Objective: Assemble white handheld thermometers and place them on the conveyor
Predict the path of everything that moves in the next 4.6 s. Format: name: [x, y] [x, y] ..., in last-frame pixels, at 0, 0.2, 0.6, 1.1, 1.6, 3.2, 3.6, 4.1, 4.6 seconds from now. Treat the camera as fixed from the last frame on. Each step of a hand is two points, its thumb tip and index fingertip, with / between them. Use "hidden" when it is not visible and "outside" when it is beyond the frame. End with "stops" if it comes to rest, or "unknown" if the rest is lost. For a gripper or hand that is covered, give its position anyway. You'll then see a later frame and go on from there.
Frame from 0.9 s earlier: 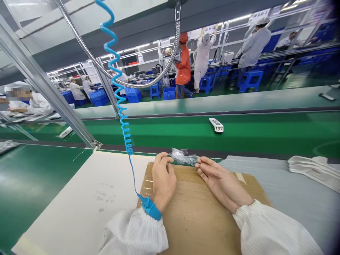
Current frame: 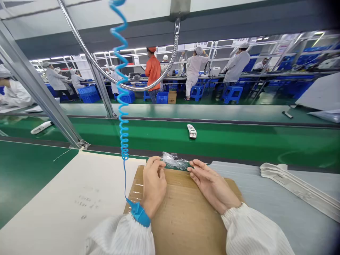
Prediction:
white thermometer body: [192, 131] [192, 131] [181, 131] [186, 167] [178, 166] [150, 156] [153, 155] [167, 161] [165, 160]
white plastic cover shell: [302, 186] [302, 186] [302, 186] [302, 186] [302, 186] [302, 186] [281, 181] [189, 169] [177, 170]
left hand: [160, 170]/[167, 168] [161, 172]/[167, 169] [165, 169]/[168, 170] [177, 169]/[177, 161] [174, 170]/[178, 178] [151, 157]/[157, 162] [156, 157]/[158, 160] [176, 166]/[172, 163] [166, 160]/[169, 166]
right hand: [195, 168]/[195, 163] [198, 155]/[198, 152] [181, 135]/[186, 133] [196, 152]/[191, 151] [191, 167]/[194, 172] [185, 159]/[186, 161] [274, 171]/[295, 187] [198, 161]/[203, 148] [190, 168]/[186, 158]

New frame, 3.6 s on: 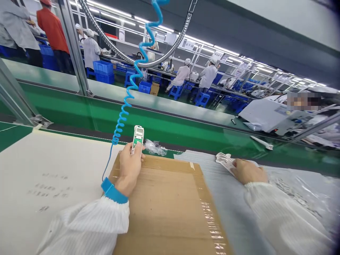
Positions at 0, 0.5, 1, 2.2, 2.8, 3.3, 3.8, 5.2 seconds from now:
white thermometer body: [138, 140] [152, 147] [153, 145] [193, 161] [177, 152] [178, 152] [181, 151] [124, 116]
white plastic cover shell: [228, 163] [179, 151] [166, 153] [188, 166] [174, 156] [176, 156] [180, 155] [124, 116]
left hand: [141, 142]/[141, 146] [160, 151]/[155, 149] [151, 146]/[152, 151] [178, 175]/[176, 162] [172, 161]/[169, 148] [172, 160]/[172, 149] [174, 165]/[175, 148] [120, 128]/[122, 128]
right hand: [224, 157]/[233, 167] [181, 147]/[185, 137] [173, 153]/[169, 145] [187, 148]/[185, 153] [178, 151]/[165, 147] [179, 152]/[164, 147] [182, 151]/[169, 149] [178, 149]/[172, 153]

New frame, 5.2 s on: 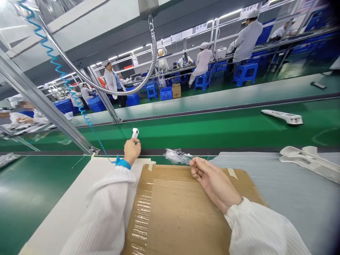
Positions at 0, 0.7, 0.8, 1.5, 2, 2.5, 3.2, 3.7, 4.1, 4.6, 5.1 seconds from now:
white thermometer body: [134, 135] [64, 148] stops
white thermometer body: [283, 117] [283, 117] [283, 117] [283, 117] [283, 117] [283, 117] [283, 117] [283, 117] [283, 117] [189, 127] [166, 172]
white plastic cover shell: [134, 135] [64, 148] stops
left hand: [140, 144]/[142, 144] [184, 179]/[189, 183] [179, 175]/[184, 178] [169, 169]/[175, 170] [169, 169]/[175, 170] [169, 170]/[175, 170] [169, 170]/[175, 171] [169, 169]/[175, 170] [169, 169]/[176, 171] [166, 167]/[172, 170] [179, 170]/[180, 165]
right hand: [197, 156]/[192, 162] [189, 163]/[189, 165] [188, 164]/[191, 165] [187, 170]/[192, 163] [189, 164]/[193, 163] [188, 169]/[193, 163] [187, 168]/[192, 163] [200, 153]/[201, 160] [207, 146]/[209, 156] [194, 130]/[199, 126] [190, 154]/[186, 155]

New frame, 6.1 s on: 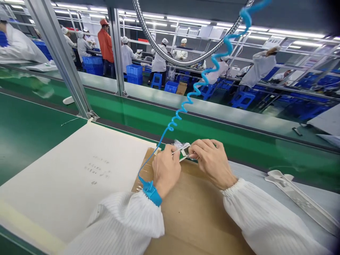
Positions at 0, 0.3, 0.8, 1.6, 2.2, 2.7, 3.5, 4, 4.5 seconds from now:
white thermometer body: [181, 152] [171, 143] [182, 145] [191, 152] [211, 159] [226, 167] [209, 172] [214, 168] [203, 163]
white plastic cover shell: [303, 198] [303, 198] [290, 188] [202, 166] [204, 163] [219, 172] [204, 176] [211, 165] [201, 163]
left hand: [175, 151]/[176, 152] [166, 142]/[165, 145] [187, 151]/[185, 152] [190, 155]/[190, 158] [201, 166]/[197, 158] [214, 185]/[209, 169] [202, 163]/[203, 164] [200, 165]/[195, 166] [189, 153]/[188, 171]
right hand: [195, 149]/[193, 156] [194, 149]/[194, 153] [286, 185]/[300, 191] [210, 163]/[202, 152] [210, 164]/[205, 153] [235, 156]/[219, 161] [218, 164]/[199, 159] [226, 156]/[214, 157] [218, 162]/[207, 152]

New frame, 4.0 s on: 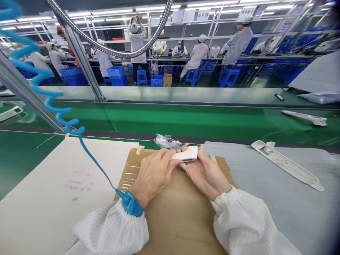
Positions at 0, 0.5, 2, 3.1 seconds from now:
white thermometer body: [184, 157] [175, 155] [126, 119] [126, 119]
white plastic cover shell: [184, 154] [175, 155] [126, 119] [126, 119]
left hand: [176, 156]/[175, 158] [166, 147]/[168, 164] [159, 153]/[162, 151] [151, 154]/[158, 149]
right hand: [199, 142]/[188, 145] [189, 150]/[183, 141] [182, 155]/[184, 146] [180, 160]/[183, 148]

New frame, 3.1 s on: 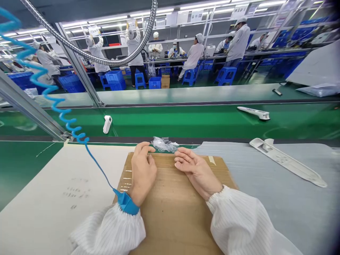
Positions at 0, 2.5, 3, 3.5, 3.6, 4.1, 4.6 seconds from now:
white thermometer body: [254, 113] [254, 113] [254, 113] [254, 113] [254, 113] [254, 113] [190, 114]
stack of white plastic cover shells: hidden hidden outside hidden outside [283, 165] [272, 164]

